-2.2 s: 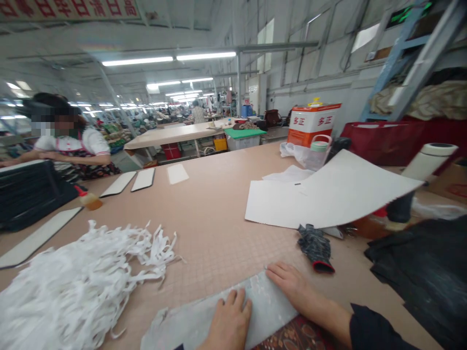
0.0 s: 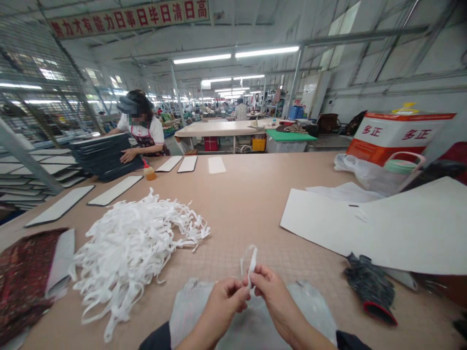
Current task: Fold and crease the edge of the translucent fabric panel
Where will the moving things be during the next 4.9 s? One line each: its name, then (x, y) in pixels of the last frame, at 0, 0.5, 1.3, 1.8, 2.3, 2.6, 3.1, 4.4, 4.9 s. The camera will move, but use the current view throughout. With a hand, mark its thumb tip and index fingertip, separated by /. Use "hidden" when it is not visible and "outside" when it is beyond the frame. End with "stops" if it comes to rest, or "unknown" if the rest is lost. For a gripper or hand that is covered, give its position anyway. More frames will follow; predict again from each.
patterned fabric panel with translucent edge: (252, 326) (252, 326) (252, 326) (252, 326) (252, 326) (252, 326) (254, 316) (288, 310) (272, 310)
white tape strip: (252, 261) (235, 293) (248, 297) (249, 298) (247, 294) (251, 293) (240, 290) (241, 288) (232, 288)
left hand: (250, 286)/(247, 296) (206, 274)/(210, 275) (185, 299)/(190, 293) (187, 299)/(189, 292) (186, 300)/(192, 293) (186, 314)/(204, 295) (218, 302)/(230, 292) (253, 301)/(267, 289) (236, 304)/(251, 293)
right hand: (249, 276)/(248, 278) (267, 316)/(276, 326) (301, 298)/(299, 299) (302, 296)/(301, 297) (299, 293)/(299, 296) (298, 289)/(297, 294) (299, 288)/(296, 291) (313, 289)/(304, 281) (301, 304)/(287, 291)

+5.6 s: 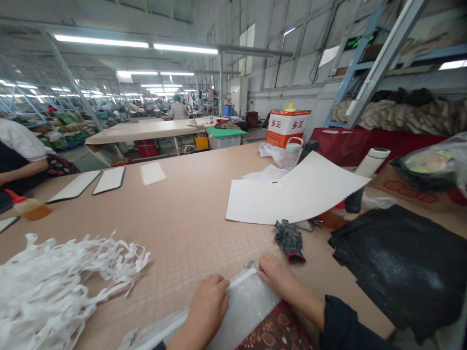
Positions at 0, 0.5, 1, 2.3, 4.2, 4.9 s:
patterned fabric panel with translucent edge: (237, 316) (246, 318) (248, 318) (251, 317) (229, 325) outside
white tape strip: (186, 316) (202, 304) (201, 305) (202, 304) (170, 331) hidden
left hand: (224, 296)/(230, 293) (244, 276)/(247, 268) (246, 274)/(249, 272) (245, 280)/(250, 268) (213, 308)/(218, 304) (176, 343)/(180, 342)
right hand: (263, 271)/(262, 273) (258, 272)/(249, 265) (257, 268)/(250, 260) (253, 262)/(251, 263) (252, 285)/(246, 285) (201, 329)/(196, 330)

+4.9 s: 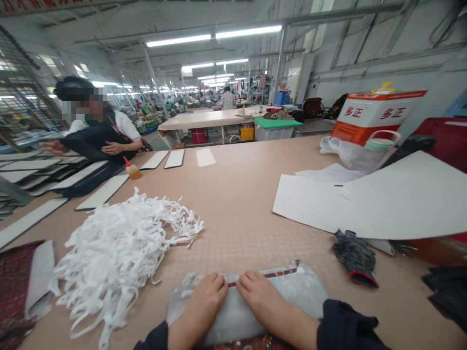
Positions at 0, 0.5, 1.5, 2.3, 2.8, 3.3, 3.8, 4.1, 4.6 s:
patterned fabric panel with translucent edge: (237, 316) (235, 320) (223, 328) (221, 333) (229, 325) (228, 329) (223, 332) stops
left hand: (224, 292)/(226, 294) (202, 301)/(204, 301) (184, 317)/(190, 310) (181, 315)/(188, 312) (185, 314)/(193, 312) (176, 314)/(179, 302) (176, 307)/(174, 290) (178, 309)/(183, 305) (179, 311)/(187, 297)
right hand: (244, 292)/(240, 291) (267, 284)/(259, 289) (197, 304)/(194, 309) (192, 316)/(186, 312) (242, 302)/(233, 302) (214, 295)/(210, 299) (193, 290)/(182, 290) (190, 289)/(184, 297) (188, 288)/(184, 295)

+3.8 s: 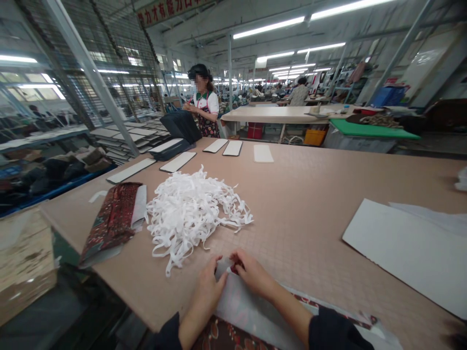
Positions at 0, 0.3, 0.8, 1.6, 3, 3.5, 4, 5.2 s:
patterned fabric panel with translucent edge: (263, 321) (261, 320) (262, 322) (262, 322) (305, 305) hidden hidden hidden
patterned fabric panel with translucent edge: hidden hidden hidden hidden hidden (350, 317) (278, 308) (293, 316)
left hand: (222, 273)/(222, 258) (224, 275)/(228, 274) (224, 277)/(231, 270) (224, 278)/(231, 269) unknown
right hand: (239, 267)/(230, 262) (235, 264)/(229, 268) (232, 262)/(228, 267) (233, 261)/(229, 262) (348, 321)/(339, 310) unknown

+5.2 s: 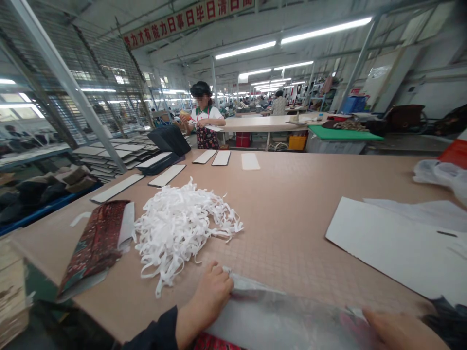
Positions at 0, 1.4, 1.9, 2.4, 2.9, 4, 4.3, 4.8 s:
patterned fabric panel with translucent edge: (285, 323) (268, 326) stops
white tape strip: hidden (291, 251) (276, 300) (272, 299) (277, 281) (288, 303) (284, 299) (284, 298)
left hand: (230, 292)/(229, 292) (207, 238)/(214, 222) (272, 275)/(280, 282) (232, 264)/(231, 268) (227, 253)/(228, 253) (224, 284)/(224, 284) (220, 281)/(223, 277) (218, 282)/(223, 276)
right hand: (367, 327)/(364, 328) (321, 255)/(326, 264) (287, 318)/(289, 313) unknown

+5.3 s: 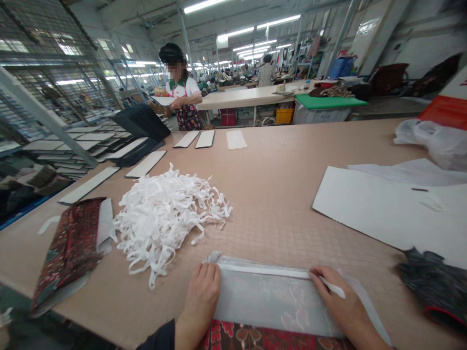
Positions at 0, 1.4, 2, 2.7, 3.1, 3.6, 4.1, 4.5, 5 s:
patterned fabric panel with translucent edge: (264, 306) (311, 305) (316, 301) (284, 303) (290, 306) (346, 309) (360, 312) (358, 313) (361, 317)
white tape strip: (274, 271) (262, 266) (262, 264) (264, 267) (272, 268) (269, 264) (276, 262) stops
left hand: (211, 279)/(219, 269) (271, 282)/(283, 271) (276, 282)/(290, 269) (226, 282)/(244, 270) (212, 271)/(224, 270) (330, 275)/(331, 270) (335, 269)/(333, 268) (332, 271)/(340, 270) (329, 273)/(340, 270)
right hand: (314, 276)/(312, 276) (345, 274)/(339, 273) (348, 274)/(340, 271) (348, 299)/(325, 280) (358, 287)/(342, 282) (365, 287)/(365, 290) (357, 280)/(340, 260) (350, 269)/(343, 259) (347, 265)/(344, 266)

